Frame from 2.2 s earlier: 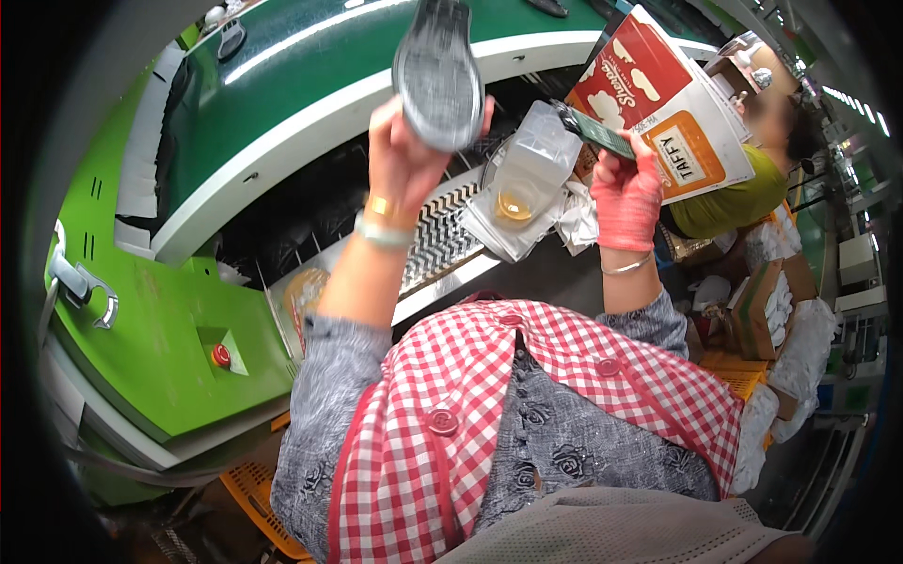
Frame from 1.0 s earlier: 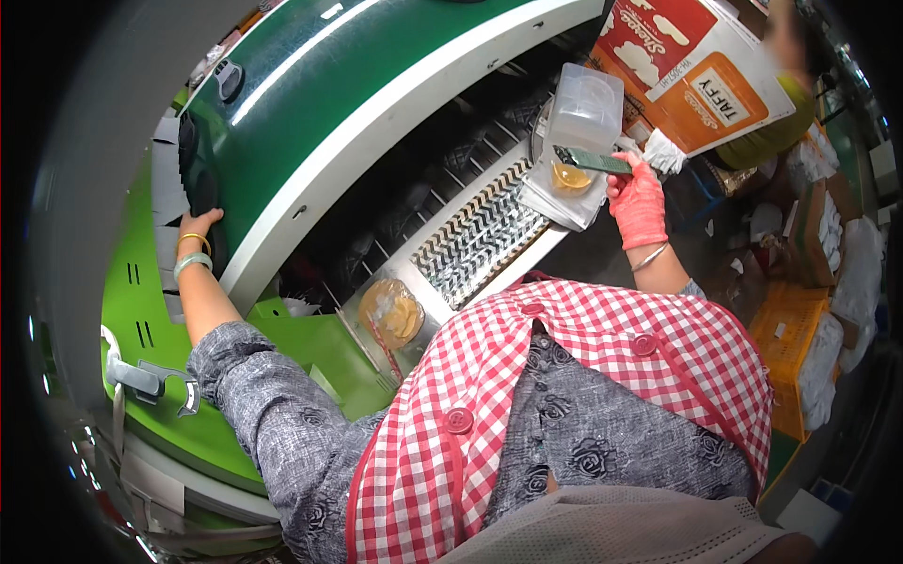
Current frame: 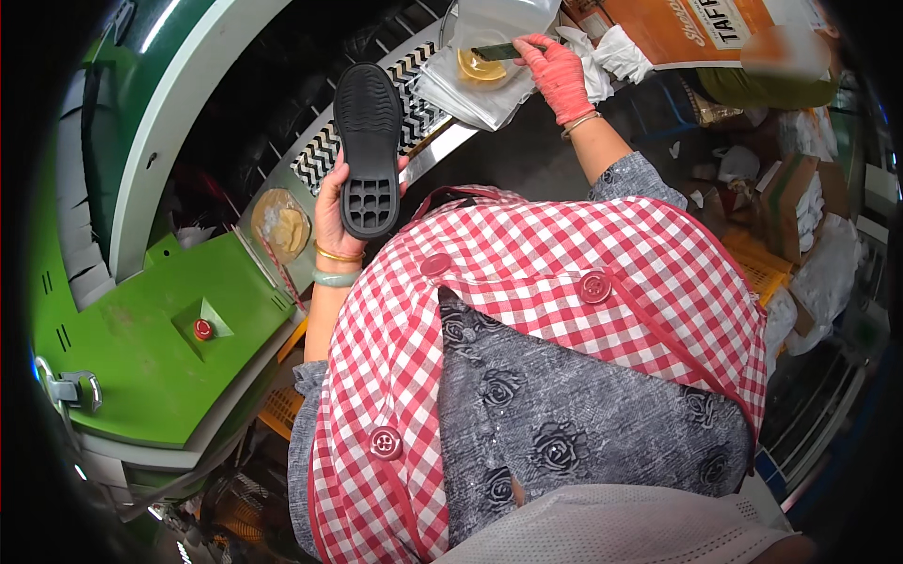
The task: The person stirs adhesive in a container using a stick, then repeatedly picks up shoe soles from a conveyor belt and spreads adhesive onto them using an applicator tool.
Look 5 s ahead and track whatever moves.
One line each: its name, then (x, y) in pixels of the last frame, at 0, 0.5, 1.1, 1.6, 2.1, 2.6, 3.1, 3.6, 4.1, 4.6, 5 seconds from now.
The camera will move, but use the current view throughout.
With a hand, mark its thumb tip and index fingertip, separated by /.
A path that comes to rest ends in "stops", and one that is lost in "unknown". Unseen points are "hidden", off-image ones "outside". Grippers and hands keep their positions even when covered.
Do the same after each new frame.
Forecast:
black shoe sole: (368, 148) (375, 150) (374, 120) (378, 111) (361, 82) (368, 83) (391, 107) (425, 146) (433, 140) (416, 124) (364, 105)
flat green adhesive applicator: (502, 51) (490, 59) (426, 47) (421, 61) (408, 95) (408, 127) (391, 132) (364, 154) (402, 131) (483, 76) (543, 25)
left hand: (348, 168)/(369, 137) (350, 167)/(368, 139) (291, 152)/(367, 100) (289, 136)/(376, 84) (284, 107)/(354, 56) (288, 101)/(362, 47) (306, 83)/(406, 58) (333, 85)/(423, 81) (318, 68)/(412, 59) (368, 81)/(427, 100) (292, 138)/(333, 98)
right hand: (518, 46)/(516, 45) (511, 53)/(506, 49) (483, 15)/(456, 28) (465, 22)/(443, 34) (444, 56)/(428, 67) (435, 85)/(425, 99) (387, 78)/(387, 88) (328, 114)/(350, 126) (378, 82)/(383, 92) (498, 30)/(495, 44) (577, 13)/(563, 15)

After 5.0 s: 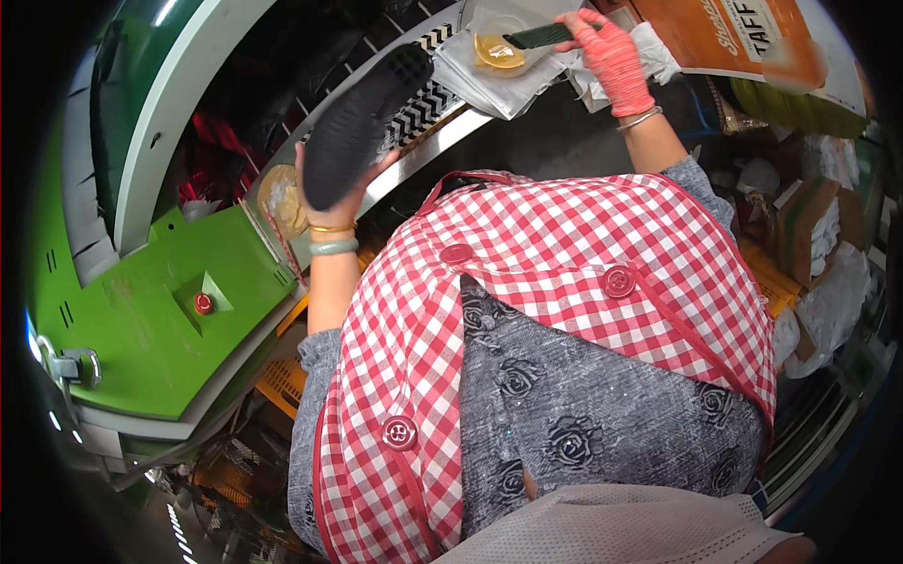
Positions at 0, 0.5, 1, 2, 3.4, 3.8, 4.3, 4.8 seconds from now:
black shoe sole: (367, 120) (397, 133) (374, 66) (405, 30) (420, 37) (425, 34) (415, 102) (433, 101)
flat green adhesive applicator: (540, 35) (528, 46) (462, 61) (471, 12) (469, 73) (438, 116) (360, 128) (417, 96)
left hand: (296, 156)/(336, 115) (354, 162)/(401, 147) (317, 103)/(385, 69) (350, 100)/(442, 44) (339, 72)/(439, 47) (319, 70)/(410, 44) (335, 65)/(412, 59) (361, 66)/(415, 72)
right hand: (572, 21)/(559, 24) (552, 39)/(542, 37) (521, 17)/(494, 30) outside (524, 33)/(495, 43) (478, 65)/(454, 80) (350, 72)/(356, 84) unknown

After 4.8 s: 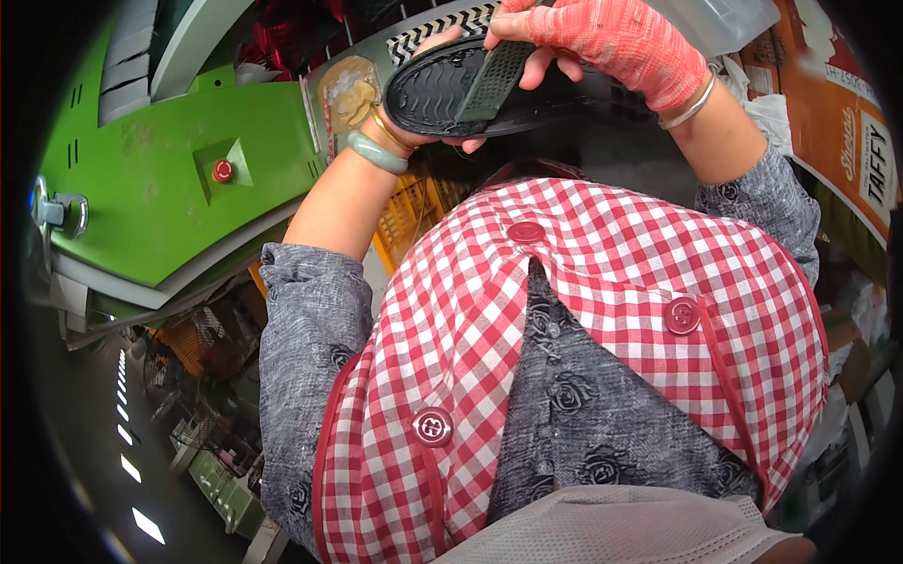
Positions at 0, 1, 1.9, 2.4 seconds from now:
black shoe sole: (515, 87) (519, 95) (525, 47) (514, 26)
flat green adhesive applicator: (519, 62) (612, 59) (526, 65) (514, 65)
left hand: (449, 31)/(502, 54) (446, 46)/(505, 78) (454, 27)/(521, 36) (441, 23)/(499, 22)

